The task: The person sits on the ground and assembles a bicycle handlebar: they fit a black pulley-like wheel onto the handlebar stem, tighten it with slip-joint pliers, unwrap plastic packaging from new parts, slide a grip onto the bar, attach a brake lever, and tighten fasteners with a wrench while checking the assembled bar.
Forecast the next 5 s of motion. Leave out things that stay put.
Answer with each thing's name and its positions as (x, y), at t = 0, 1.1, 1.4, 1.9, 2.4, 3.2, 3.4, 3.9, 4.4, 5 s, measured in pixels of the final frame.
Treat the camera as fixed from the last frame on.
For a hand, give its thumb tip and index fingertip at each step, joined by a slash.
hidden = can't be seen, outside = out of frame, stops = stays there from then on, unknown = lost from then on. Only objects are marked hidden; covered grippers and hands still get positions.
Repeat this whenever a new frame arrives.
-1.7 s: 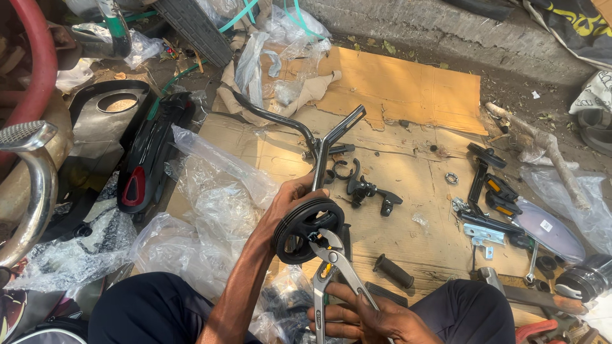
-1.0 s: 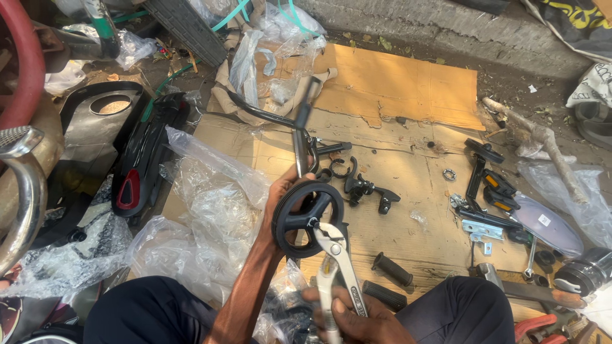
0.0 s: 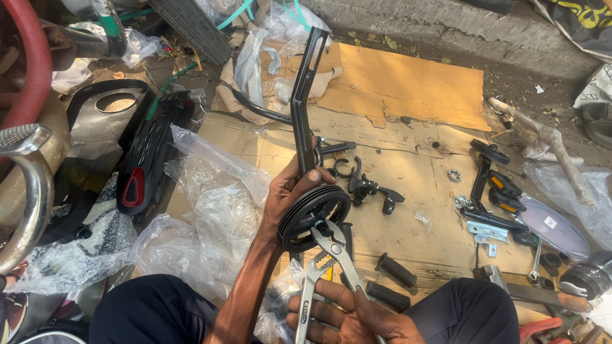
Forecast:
black training wheel with bracket: (313, 212) (270, 188) (285, 188) (300, 192) (332, 210) (335, 220) (336, 222) (300, 187) (301, 190) (317, 201)
slip-joint pliers: (333, 268) (338, 285) (339, 286) (339, 286) (339, 286) (339, 286) (339, 286) (332, 283) (362, 281) (365, 250)
small black hub cap: hidden hidden hidden (359, 212) (346, 220) (345, 236) (335, 221) (310, 184) (312, 189) (328, 202)
left hand: (314, 173)/(315, 142) (242, 155)/(278, 159) (235, 157)/(289, 158) (289, 175)/(299, 161) (336, 197)/(329, 174) (343, 218)/(328, 171) (342, 221)/(324, 164) (267, 167)/(288, 168) (280, 171)/(306, 160) (308, 184)/(309, 173)
right hand: (361, 291)/(313, 286) (347, 318)/(347, 278) (358, 242)/(362, 234) (350, 218)/(359, 209) (343, 236)/(345, 211) (346, 243)/(348, 235) (341, 240)/(341, 239) (337, 314)/(355, 277) (367, 314)/(367, 281) (352, 279)/(364, 266)

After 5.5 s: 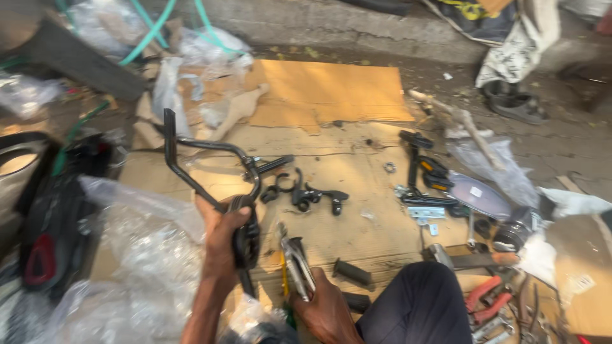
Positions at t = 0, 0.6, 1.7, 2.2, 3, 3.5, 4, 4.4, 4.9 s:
black training wheel with bracket: (243, 227) (314, 314) (435, 148) (441, 156) stops
clear plastic bag: (495, 167) (495, 167) (495, 167) (495, 167) (491, 100) (164, 189) (17, 204) (59, 196) (52, 186)
crumpled clear plastic wrappers: (139, 263) (139, 263) (139, 263) (139, 263) (139, 263) (139, 263) (184, 279) (198, 299) (197, 296)
left hand: (244, 212)/(226, 191) (288, 315)/(342, 270) (270, 238)/(276, 231) (260, 246)/(265, 235) (252, 220)/(257, 211) (131, 195)/(136, 187) outside/(4, 187) (47, 204)/(11, 178) (55, 198)/(10, 215)
right hand: (295, 301)/(308, 289) (368, 269)/(358, 250) (420, 160)/(418, 160) (478, 187)/(476, 186) (511, 144)/(505, 134) (243, 210)/(242, 206) (146, 270)/(156, 229) outside/(172, 319) outside/(173, 337)

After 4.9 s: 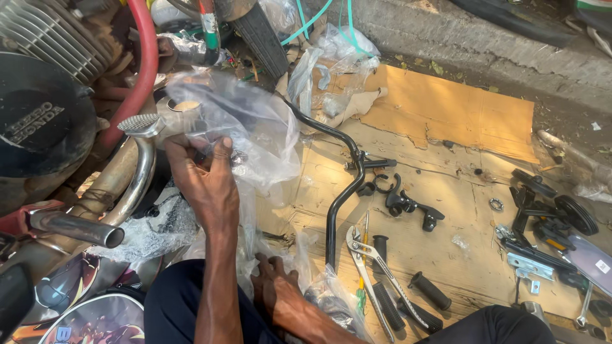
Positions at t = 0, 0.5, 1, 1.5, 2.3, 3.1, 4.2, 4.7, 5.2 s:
clear plastic bag: (239, 129) (242, 137) (309, 138) (343, 173) (397, 221) (252, 136) (262, 149) stops
crumpled clear plastic wrappers: (277, 258) (313, 235) (507, 230) (401, 222) (410, 252) (257, 146) (256, 153) stops
small plastic bag of black parts: (335, 304) (335, 304) (335, 304) (335, 304) (335, 304) (335, 304) (279, 216) (267, 225) (267, 225)
black handlebar with stem: (358, 158) (358, 158) (358, 158) (358, 158) (358, 158) (358, 158) (358, 158) (358, 158) (377, 158)
black brake lever: (430, 215) (430, 215) (430, 215) (430, 215) (430, 215) (430, 215) (430, 215) (430, 215) (456, 215)
left hand: (231, 139)/(204, 142) (228, 147)/(218, 132) (294, 173)/(294, 124) (344, 238)/(352, 192) (372, 267)/(420, 222) (253, 188)/(227, 151) (274, 208)/(266, 200) (309, 234)/(342, 216) (351, 239)/(361, 232)
right hand: (253, 292)/(252, 283) (317, 240)/(308, 222) (462, 265)/(455, 234) (425, 257)/(419, 230) (421, 218)/(411, 190) (323, 235)/(327, 237) (391, 232)/(389, 236) (424, 235)/(442, 234) (467, 235)/(457, 232)

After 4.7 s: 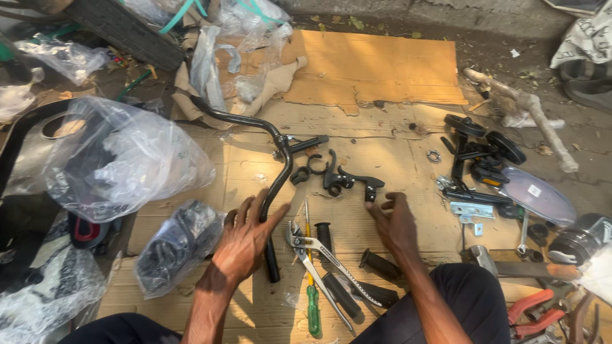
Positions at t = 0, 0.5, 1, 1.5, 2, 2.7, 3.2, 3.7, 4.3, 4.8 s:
black handlebar with stem: (283, 145) (295, 140) (309, 143) (305, 210) (288, 204) (301, 199) (301, 195) (288, 204) (294, 208) (290, 214)
black brake lever: (371, 184) (392, 179) (424, 203) (415, 200) (404, 204) (413, 65) (410, 65) (368, 78) (349, 83) (347, 90)
left hand: (246, 239)/(280, 209) (288, 235)/(297, 225) (374, 35)/(346, 56) (473, 83)/(485, 63) (382, 118)/(378, 116) (384, 113)/(366, 123) (380, 112)/(373, 115) (364, 127)/(357, 118) (313, 125)/(335, 117) (360, 91)/(348, 141)
right hand: (369, 205)/(387, 198) (408, 195)/(399, 194) (410, 217)/(419, 190) (403, 216)/(409, 187) (404, 194)/(393, 190) (414, 39)/(393, 54) (388, 48)/(382, 67) (355, 96)/(347, 48) (337, 98)/(327, 107) (402, 201)/(390, 198)

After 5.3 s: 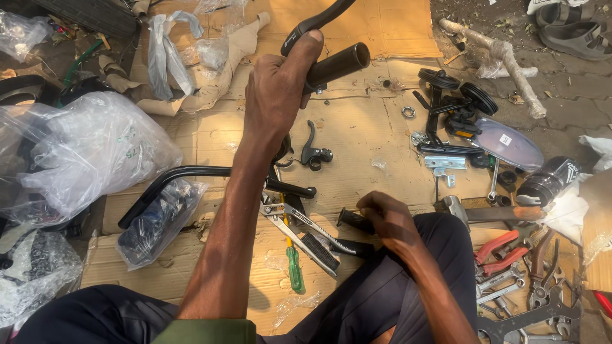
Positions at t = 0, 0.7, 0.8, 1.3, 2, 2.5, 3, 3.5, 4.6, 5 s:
black handlebar with stem: (253, 175) (252, 174) (252, 174) (254, 172) (260, 162) (254, 160) (254, 162) (262, 172) (269, 178) (264, 162)
black brake lever: (301, 36) (307, 34) (307, 36) (310, 39) (314, 44) (318, 50) (320, 51) (316, 46) (306, 57) (325, 60)
long black rubber grip: (354, 248) (382, 204) (386, 196) (434, 116) (427, 57) (402, 72) (359, 78) (366, 80) (343, 93) (345, 74)
short black rubber grip: (356, 221) (359, 201) (361, 198) (387, 166) stops
large dark open-ended wrench: (526, 318) (526, 318) (526, 318) (526, 318) (526, 318) (526, 318) (526, 318) (526, 318) (513, 329) (486, 296)
left hand: (313, 37)/(306, 96) (315, 58)/(315, 98) (324, 67)/(313, 101) (344, 95)/(314, 103) (344, 92)/(321, 95) (347, 99)/(315, 106) (355, 97)/(315, 86) (344, 80)/(312, 24) (324, 91)/(306, 60) (324, 99)/(318, 60)
right hand: (363, 213)/(361, 207) (385, 205)/(391, 171) (391, 204)/(396, 164) (415, 132)/(457, 96) (412, 95)/(403, 48) (388, 109)/(407, 87) (324, 81)/(354, 106) (438, 122)/(419, 133) outside/(549, 331) unknown

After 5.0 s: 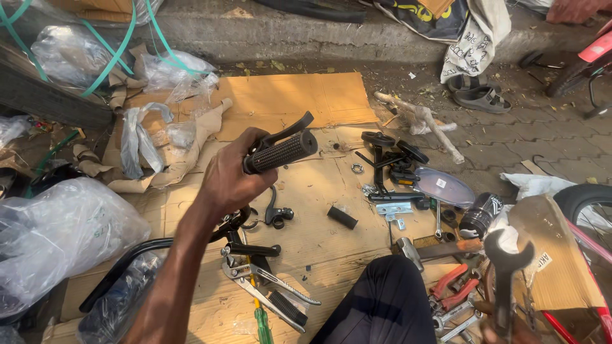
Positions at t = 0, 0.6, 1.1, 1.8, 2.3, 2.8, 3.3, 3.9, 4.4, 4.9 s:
black handlebar with stem: (222, 229) (224, 239) (226, 234) (225, 237) (226, 241) (228, 242) (230, 233) (223, 240) (222, 244) (232, 235)
black brake lever: (268, 141) (247, 134) (254, 131) (252, 136) (247, 139) (246, 140) (249, 132) (247, 137) (234, 143) (226, 163)
long black rubber grip: (282, 152) (276, 147) (289, 141) (280, 154) (268, 160) (267, 162) (273, 149) (272, 153) (251, 166) (243, 195)
large dark open-ended wrench: (446, 333) (363, 260) (579, 269) outside (604, 185) (338, 177) (298, 184) (329, 198) (317, 279) (320, 280)
left hand: (270, 171)/(263, 141) (269, 166)/(243, 140) (244, 174)/(240, 147) (239, 182)/(234, 148) (238, 185)/(234, 152) (242, 184)/(237, 152) (244, 177)/(236, 148) (243, 177)/(241, 152) (240, 178)/(242, 164) (239, 205)/(234, 167)

